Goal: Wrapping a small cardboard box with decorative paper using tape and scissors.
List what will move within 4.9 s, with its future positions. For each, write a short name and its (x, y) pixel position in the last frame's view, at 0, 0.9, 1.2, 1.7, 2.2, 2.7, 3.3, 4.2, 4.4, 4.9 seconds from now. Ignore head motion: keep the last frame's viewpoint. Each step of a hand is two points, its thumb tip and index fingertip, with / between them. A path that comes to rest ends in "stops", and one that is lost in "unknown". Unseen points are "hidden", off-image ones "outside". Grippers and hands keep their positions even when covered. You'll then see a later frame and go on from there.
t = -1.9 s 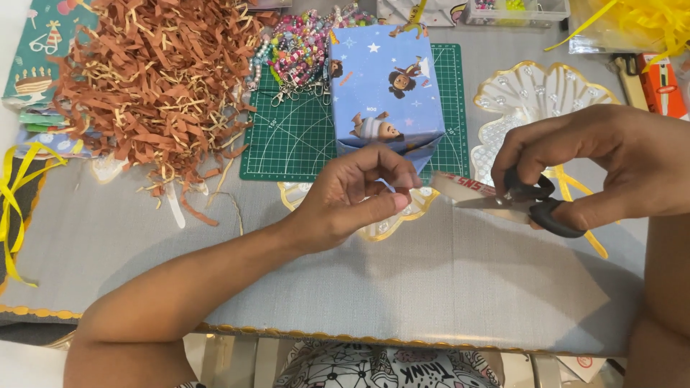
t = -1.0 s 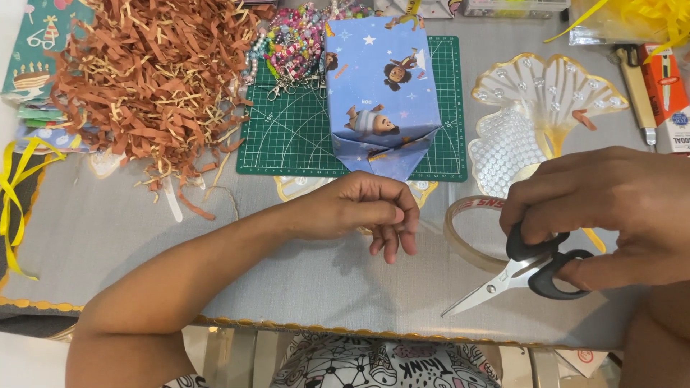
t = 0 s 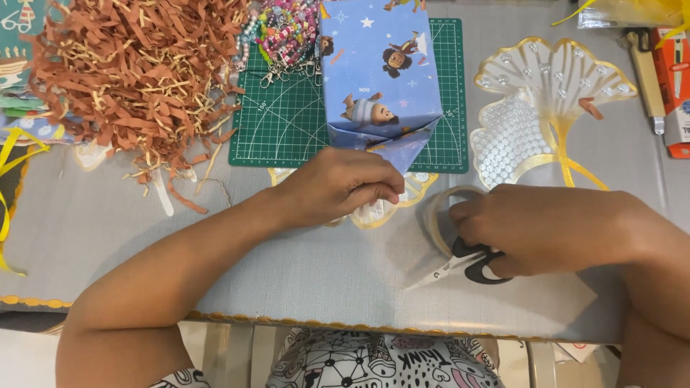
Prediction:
black-handled scissors: (461, 262) (465, 249) (478, 237) (463, 214) (442, 224) (434, 224) (434, 222) (449, 235) (476, 229) (589, 79)
roll of clear tape: (458, 220) (458, 213) (450, 206) (450, 206) (450, 206) (450, 206) (450, 206) (445, 213) (466, 207) (572, 72)
small piece of clear tape: hidden hidden hidden hidden hidden hidden (406, 186) (383, 142) (381, 141) (378, 140)
left hand: (394, 193)/(398, 192) (390, 184)/(390, 169) (395, 173)/(391, 166) (389, 173)/(397, 167) (402, 183)/(413, 184) (402, 186)/(412, 189) (402, 187)/(415, 192) (382, 146)/(350, 93) (378, 145)/(346, 95) (377, 142)/(348, 99)
right hand: (495, 263)/(495, 254) (498, 255)/(504, 242) (502, 255)/(504, 235) (473, 233)/(515, 200) (450, 240)/(488, 216) (441, 242)/(485, 229) (455, 235)/(483, 230) (480, 248)/(486, 234) (510, 220)/(516, 222) (592, 106)/(612, 93)

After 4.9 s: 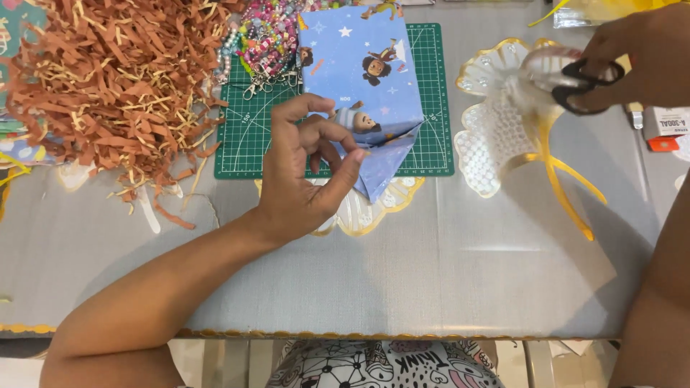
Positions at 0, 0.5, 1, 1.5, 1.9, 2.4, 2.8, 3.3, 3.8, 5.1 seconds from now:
black-handled scissors: (569, 80) (555, 62) (563, 63) stops
roll of clear tape: (552, 73) (568, 48) stops
small piece of clear tape: (361, 153) (376, 171) (389, 221) (383, 227) (381, 204) (383, 201) (397, 194) (415, 112) (409, 102) hidden
left hand: (360, 155)/(328, 115) (373, 171)/(336, 137) (379, 219)/(356, 282) (371, 215)/(359, 291) (362, 200)/(354, 327) (369, 200)/(360, 332) (366, 197)/(362, 308) (375, 194)/(362, 190) (375, 192)/(381, 177) (380, 148)/(368, 150)
right hand: (574, 106)/(593, 92) (540, 34)/(561, 37) (393, 209)/(395, 230) (389, 229)/(390, 238) (389, 196)/(386, 218) (391, 196)/(393, 220) (408, 181)/(412, 192) (423, 106)/(432, 108) (410, 127)/(409, 92) (375, 135)/(395, 83)

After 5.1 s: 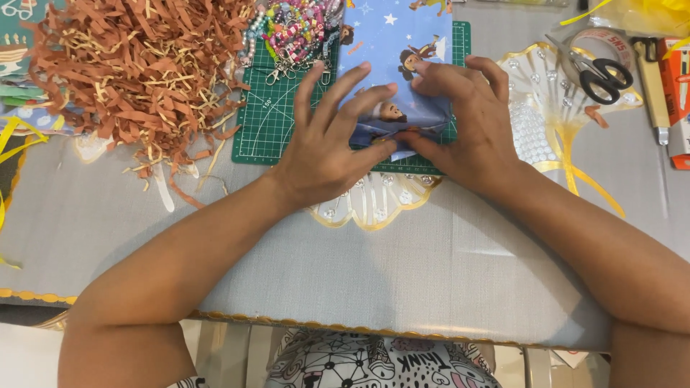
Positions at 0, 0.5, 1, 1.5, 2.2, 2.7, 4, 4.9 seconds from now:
left hand: (403, 141)/(391, 142) (393, 134)/(385, 133) (401, 137)/(385, 130) (401, 129)/(356, 103) (400, 143)/(396, 87) (395, 139)/(400, 103) stops
right hand: (396, 129)/(426, 76) (396, 164)/(426, 79) (396, 140)/(438, 87) (396, 140)/(444, 76) (401, 144)/(460, 64) (441, 116)/(436, 116) (404, 126)/(429, 129) (412, 126)/(427, 129)

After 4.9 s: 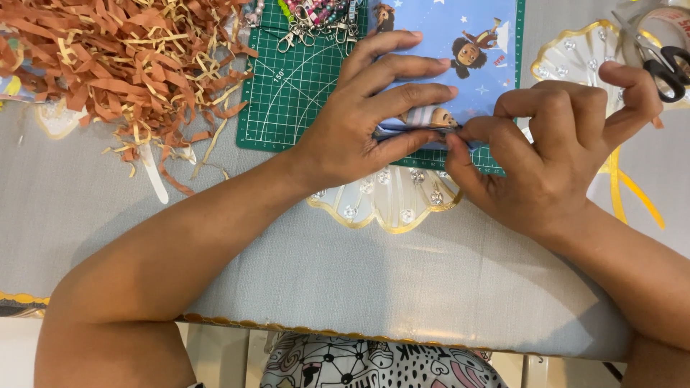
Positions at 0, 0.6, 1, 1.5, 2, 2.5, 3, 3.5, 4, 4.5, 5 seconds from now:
box wrapped in blue cartoon paper: (442, 58) (442, 58) (442, 57) (443, 54) (442, 56) (443, 56) (444, 60) (443, 57) (469, 33) (463, 45) (458, 68)
left hand: (441, 132)/(451, 94) (441, 133)/(453, 94) (439, 132)/(450, 96) (438, 135)/(449, 94) (440, 134)/(451, 95) (438, 131)/(448, 88) (435, 131)/(445, 85) (433, 132)/(442, 84) (438, 160)/(456, 125) (351, 64)/(362, 22) (364, 66)/outside
right hand: (464, 124)/(478, 127) (450, 115)/(492, 131) (441, 103)/(484, 114) (442, 133)/(494, 107) (445, 125)/(461, 128) (443, 121)/(442, 123) (438, 130)/(441, 113) (438, 128)/(451, 112) (518, 151)/(498, 51) (513, 100)/(499, 58) (624, 21)/outside

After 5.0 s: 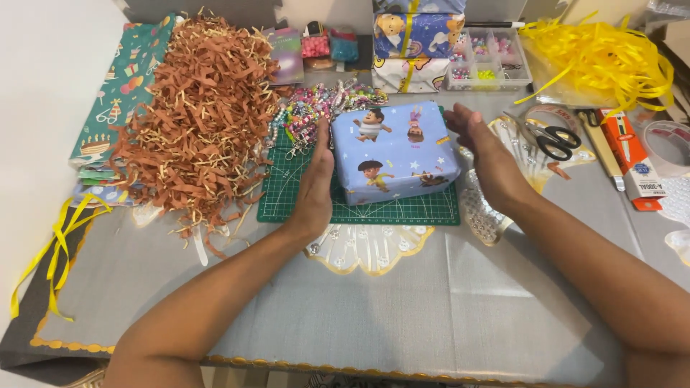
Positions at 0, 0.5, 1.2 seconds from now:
box wrapped in blue cartoon paper: (394, 151) (393, 155) (400, 173)
left hand: (327, 153)/(321, 121) (330, 158)/(325, 127) (353, 175)/(339, 134)
right hand: (478, 114)/(454, 105) (471, 128)/(432, 115) (452, 131)/(435, 121)

